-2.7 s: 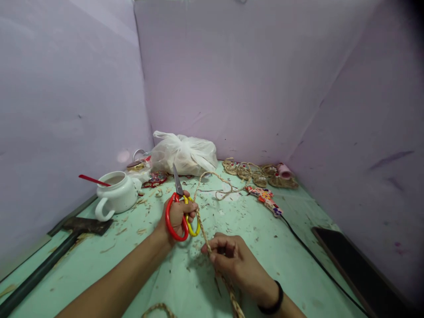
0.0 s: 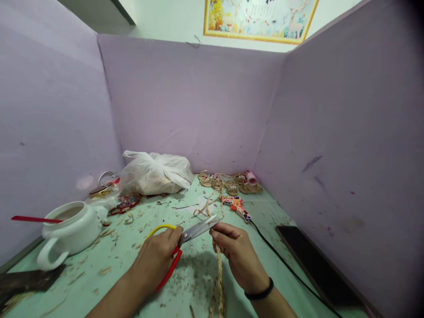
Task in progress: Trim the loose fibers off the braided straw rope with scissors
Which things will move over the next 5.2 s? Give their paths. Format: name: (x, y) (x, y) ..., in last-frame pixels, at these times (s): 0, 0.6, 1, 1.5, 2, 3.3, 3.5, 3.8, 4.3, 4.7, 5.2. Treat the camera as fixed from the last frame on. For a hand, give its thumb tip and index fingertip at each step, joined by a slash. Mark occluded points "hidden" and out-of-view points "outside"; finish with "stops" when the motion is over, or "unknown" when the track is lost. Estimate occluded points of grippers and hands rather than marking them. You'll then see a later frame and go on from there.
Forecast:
scissors with red and yellow handles: (180, 240) (169, 231) (166, 231) (160, 234) (176, 246) (172, 236) (165, 228) (157, 219) (156, 221) (142, 220) (145, 221)
braided straw rope: (217, 247) (213, 241) (191, 254) (183, 257) (194, 258) (213, 249) (210, 243) (204, 245) (199, 246) (196, 243) (188, 247)
left hand: (173, 244)/(183, 238) (179, 234)/(178, 230) (182, 229)/(179, 222) (184, 239)/(177, 227) (198, 254)/(190, 244) (172, 236)/(176, 236) (160, 230)/(165, 224) (158, 222)/(159, 216) (153, 224)/(152, 219) (142, 224)/(139, 221) (168, 223)/(171, 230)
right hand: (210, 234)/(210, 233) (209, 240)/(206, 219) (193, 268)/(181, 247) (184, 269)/(180, 256) (193, 243)/(192, 234) (208, 231)/(206, 223) (206, 232)/(203, 224) (200, 237)/(198, 231) (194, 245)/(195, 241) (193, 246)/(194, 242) (183, 259)/(186, 255)

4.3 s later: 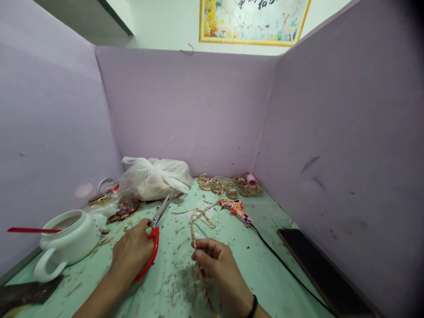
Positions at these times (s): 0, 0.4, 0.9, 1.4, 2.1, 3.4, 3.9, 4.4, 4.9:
scissors with red and yellow handles: (153, 228) (140, 227) (140, 229) (140, 229) (140, 229) (135, 227) (164, 245) (165, 247) (176, 248)
braided straw rope: (197, 253) (194, 250) (185, 254) (206, 246) (205, 250) (205, 257) (206, 259) (204, 262) (203, 260)
left hand: (151, 231)/(151, 226) (141, 231)/(138, 228) (165, 230)/(170, 237) (184, 272)/(189, 277) (192, 276)/(193, 277) (130, 241)/(132, 226) (177, 250)/(174, 244) (172, 250)/(176, 237) (166, 254)/(176, 237)
right hand: (191, 252)/(193, 247) (191, 253)/(192, 248) (180, 267)/(184, 262) (205, 243)/(203, 226) (206, 239)/(204, 232) (203, 242)/(205, 235) (205, 241)/(205, 235) (203, 244)/(202, 235) (204, 240)/(205, 237)

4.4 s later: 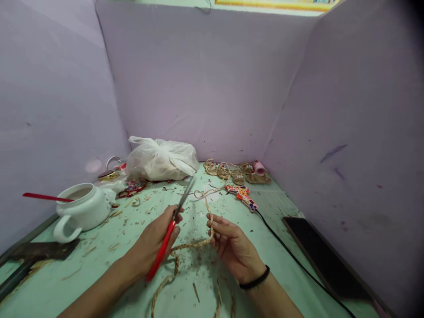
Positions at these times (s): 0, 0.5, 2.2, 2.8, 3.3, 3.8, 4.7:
scissors with red and yellow handles: (173, 223) (183, 224) (142, 205) stops
braided straw rope: (211, 239) (209, 237) (202, 240) (194, 247) (206, 242) (203, 235) (176, 201)
right hand: (210, 222)/(209, 215) (212, 219)/(212, 216) (199, 229)/(198, 222) (191, 249)/(185, 250) (209, 216)/(207, 215) (233, 202)/(234, 203) (254, 195)/(247, 193)

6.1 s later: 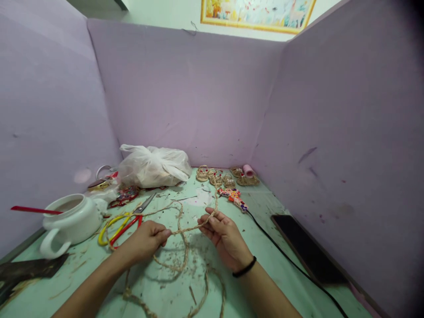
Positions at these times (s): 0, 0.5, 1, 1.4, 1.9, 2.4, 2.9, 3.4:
braided straw rope: (185, 231) (182, 212) (185, 290) (186, 302) (175, 269) (178, 222) (182, 216) (182, 203)
left hand: (173, 233)/(159, 245) (154, 222)/(147, 228) outside outside (146, 296)/(132, 305) (185, 160)/(180, 154) outside (156, 151)/(146, 139)
right hand: (208, 216)/(208, 211) (235, 201)/(234, 202) (230, 203)/(228, 205) (231, 205)/(228, 206) (229, 203)/(227, 205) (224, 204)/(221, 207) (216, 211)/(214, 213) (214, 209)/(212, 212)

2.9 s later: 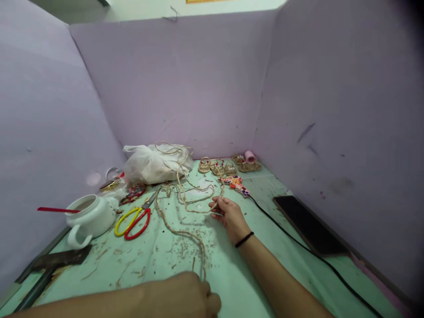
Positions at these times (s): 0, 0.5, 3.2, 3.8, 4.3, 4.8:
braided straw rope: (184, 205) (182, 193) (178, 191) (177, 195) (176, 197) (174, 198)
left hand: outside (152, 148)/(142, 137) (158, 187)/(153, 200) (203, 216)/(202, 223) (205, 226)/(203, 231) (208, 219)/(208, 231)
right hand: (216, 198)/(214, 200) (214, 196)/(212, 199) (211, 197)/(204, 206) (198, 228)/(203, 237) (199, 215)/(202, 220) (207, 201)/(203, 213)

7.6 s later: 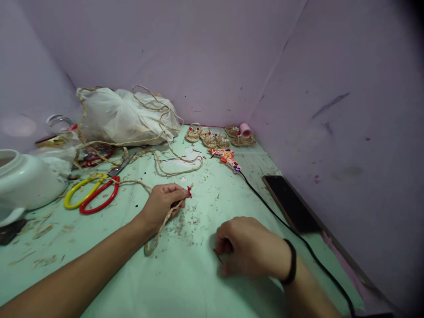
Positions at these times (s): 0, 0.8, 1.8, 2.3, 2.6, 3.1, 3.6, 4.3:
left hand: (190, 193)/(187, 198) (185, 192)/(183, 199) (187, 193)/(185, 203) (192, 200)/(191, 207) (192, 192)/(190, 203) (192, 192)/(190, 203) (191, 191)/(190, 202) (187, 192)/(187, 201)
right hand: (224, 269)/(222, 260) (195, 187)/(191, 186) (184, 189)/(186, 193) (199, 177)/(201, 185) (203, 176)/(206, 182) (202, 175)/(201, 178) (195, 182)/(198, 188) (197, 177)/(198, 181)

